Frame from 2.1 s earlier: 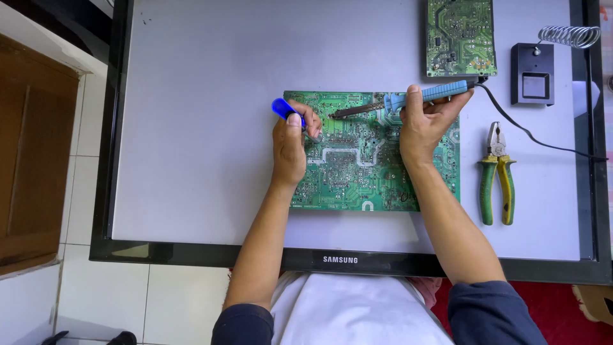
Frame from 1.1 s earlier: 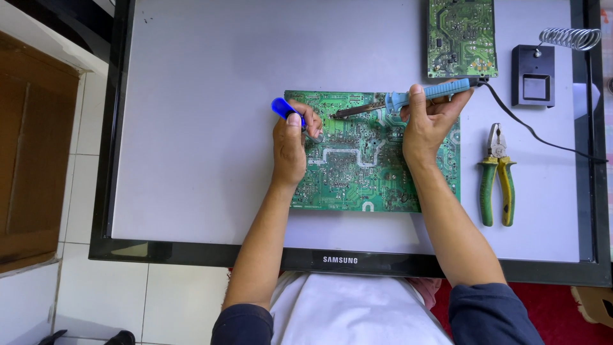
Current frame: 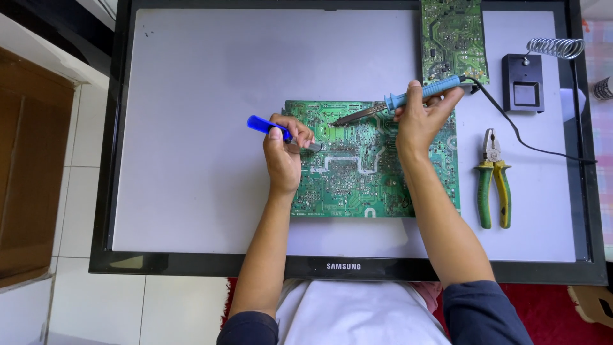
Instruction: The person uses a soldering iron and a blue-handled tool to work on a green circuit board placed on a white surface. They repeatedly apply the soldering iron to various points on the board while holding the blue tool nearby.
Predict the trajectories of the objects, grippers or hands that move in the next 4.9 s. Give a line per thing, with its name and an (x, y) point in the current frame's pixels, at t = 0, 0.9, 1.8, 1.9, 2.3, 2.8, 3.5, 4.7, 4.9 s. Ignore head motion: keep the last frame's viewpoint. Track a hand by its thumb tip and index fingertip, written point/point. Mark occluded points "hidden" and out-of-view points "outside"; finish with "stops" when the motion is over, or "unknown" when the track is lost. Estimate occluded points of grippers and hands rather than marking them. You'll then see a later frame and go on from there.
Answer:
light blue soldering iron: (400, 100) (400, 99) (399, 100) (400, 100) (400, 106) (403, 108) (402, 107) (405, 112) (412, 114)
blue and silver desoldering pump: (285, 135) (287, 136) (288, 138) (288, 138) (288, 138) (288, 138) (287, 138) (310, 90) (314, 91)
left hand: (274, 127)/(295, 136) (281, 129)/(297, 138) (281, 130)/(297, 139) (281, 130)/(297, 139) (282, 131)/(297, 140) (282, 132)/(298, 140) (281, 131)/(297, 140) (305, 80)/(319, 91) (308, 79)/(325, 91)
right hand: (418, 82)/(437, 85) (417, 81)/(432, 91) (413, 89)/(429, 86) (410, 90)/(431, 86) (412, 97)/(434, 90) (417, 101)/(434, 95) (415, 95)/(434, 94) (414, 103)/(436, 97) (421, 102)/(444, 97)

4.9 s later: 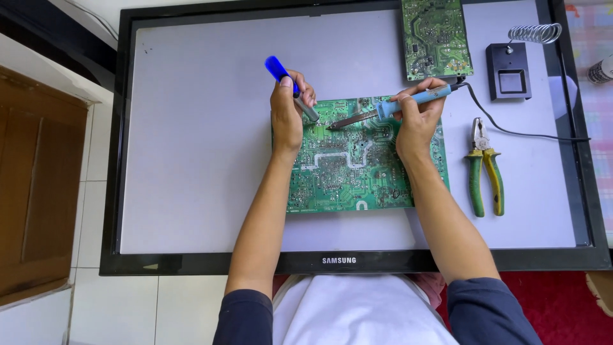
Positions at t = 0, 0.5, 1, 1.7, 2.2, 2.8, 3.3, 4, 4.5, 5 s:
light blue soldering iron: (394, 106) (398, 105) (382, 103) (378, 96) (376, 91) (376, 93) (371, 97) (338, 92) (337, 89) (376, 99)
blue and silver desoldering pump: (293, 89) (303, 84) (273, 138) (281, 136) (276, 137) (258, 128) (251, 129) (253, 119) (253, 119) (247, 117)
left hand: (286, 78)/(305, 89) (320, 76)/(320, 80) (247, 125)/(283, 148) (285, 133)/(296, 146) (278, 136)/(288, 146) (240, 114)/(257, 123) (233, 113)/(246, 122) (238, 102)/(252, 113) (237, 103)/(251, 113) (229, 103)/(245, 111)
right hand: (402, 95)/(423, 88) (409, 92)/(429, 86) (393, 89)/(411, 86) (387, 78)/(403, 77) (387, 72)/(401, 74) (383, 78)/(399, 74) (377, 86)/(395, 75) (330, 86)/(345, 70) (330, 83)/(340, 71) (381, 88)/(397, 84)

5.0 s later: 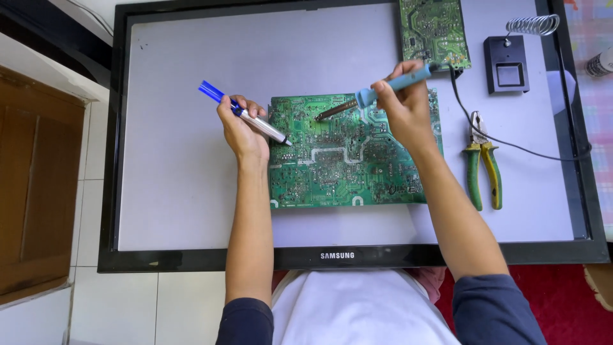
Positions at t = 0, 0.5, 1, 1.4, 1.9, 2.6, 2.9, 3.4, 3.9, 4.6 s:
light blue soldering iron: (373, 94) (370, 105) (362, 109) (390, 110) (401, 106) (392, 93) (392, 102) (382, 113) (371, 100) (361, 102)
blue and silver desoldering pump: (243, 113) (275, 83) (286, 86) (291, 87) (282, 96) (295, 132) (289, 130) (248, 134) (248, 136) (203, 145)
left hand: (224, 99)/(241, 107) (266, 67)/(282, 77) (278, 72)/(295, 81) (286, 74)/(301, 84) (288, 83)/(295, 85) (291, 126)/(308, 143) (284, 123)/(302, 136) (223, 126)/(251, 129) (224, 122)/(242, 128) (144, 153)/(202, 148)
right hand: (378, 83)/(393, 79) (372, 106)/(385, 92) (361, 114)/(370, 97) (399, 97)/(418, 95) (420, 93)/(434, 93) (423, 75)/(423, 75) (420, 84)/(418, 87) (398, 96)/(410, 93) (384, 84)/(393, 78) (365, 84)/(385, 75)

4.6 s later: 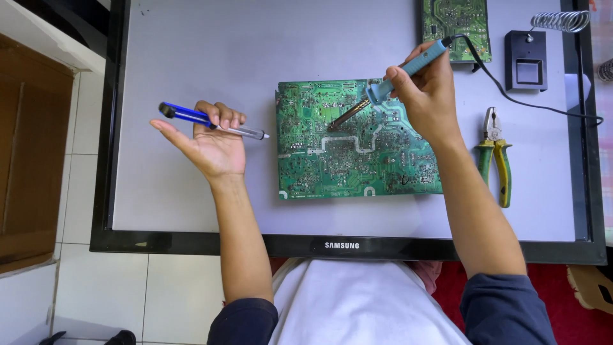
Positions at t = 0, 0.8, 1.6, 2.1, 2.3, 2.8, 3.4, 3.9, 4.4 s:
light blue soldering iron: (384, 88) (402, 109) (402, 110) (394, 97) (391, 101) (377, 99) (362, 100) (353, 90) (391, 114)
blue and silver desoldering pump: (215, 122) (238, 114) (259, 110) stops
left hand: (152, 126)/(213, 125) (230, 99)/(244, 112) (256, 91)/(276, 101) (254, 97)/(279, 101) (253, 98)/(278, 99) (253, 99)/(276, 100) (252, 100)/(273, 102) (252, 99)/(274, 99) (252, 99)/(278, 97)
right hand: (391, 68)/(412, 61) (416, 108)/(422, 99) (418, 105)/(422, 99) (408, 83)/(414, 82) (404, 88)/(409, 86) (378, 91)/(386, 90) (361, 103)/(359, 92) (347, 82)/(361, 84) (400, 109)/(408, 107)

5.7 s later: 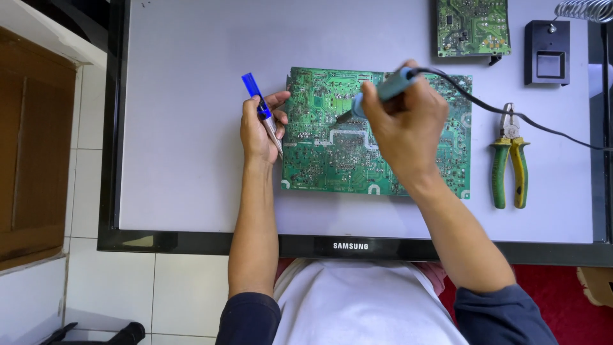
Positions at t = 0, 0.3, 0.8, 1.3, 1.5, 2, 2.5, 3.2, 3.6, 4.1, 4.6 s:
light blue soldering iron: (370, 102) (351, 97) (398, 105) (379, 157) (392, 159) (407, 145) (407, 145) (411, 96) (376, 51) (335, 51) (344, 66)
left hand: (256, 96)/(283, 94) (258, 97)/(281, 96) (257, 98)/(283, 94) (256, 97)/(282, 94) (256, 98)/(282, 93) (255, 98)/(282, 94) (256, 99)/(282, 95) (256, 98)/(283, 94) (258, 98)/(281, 97) (257, 99)/(279, 97) (235, 93)/(281, 98)
right hand: (363, 87)/(386, 98) (343, 85)/(362, 99) (411, 87)/(418, 97) (374, 166)/(379, 168) (393, 168)/(396, 169) (421, 140)/(424, 151) (417, 140)/(422, 149) (417, 89)/(424, 90) (370, 36)/(397, 8) (327, 34)/(329, 15) (334, 56)/(347, 24)

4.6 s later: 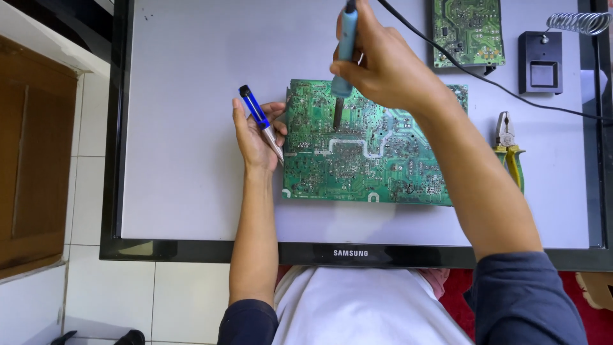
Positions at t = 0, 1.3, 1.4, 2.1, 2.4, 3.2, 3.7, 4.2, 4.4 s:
light blue soldering iron: (342, 79) (409, 103) (405, 103) (395, 105) (398, 105) (385, 108) (399, 106) (383, 112) (389, 109)
left hand: (236, 103)/(280, 107) (260, 122)/(278, 130) (263, 119)/(279, 125) (253, 120)/(266, 124) (258, 122)/(269, 126) (253, 123)/(266, 124) (249, 120)/(262, 121) stops
right hand: (333, 68)/(345, 38) (426, 87)/(449, 79) (420, 89)/(442, 79) (405, 93)/(429, 83) (407, 94)/(433, 83) (389, 104)/(403, 88) (410, 101)/(428, 86) (380, 106)/(401, 96) (389, 99)/(412, 90)

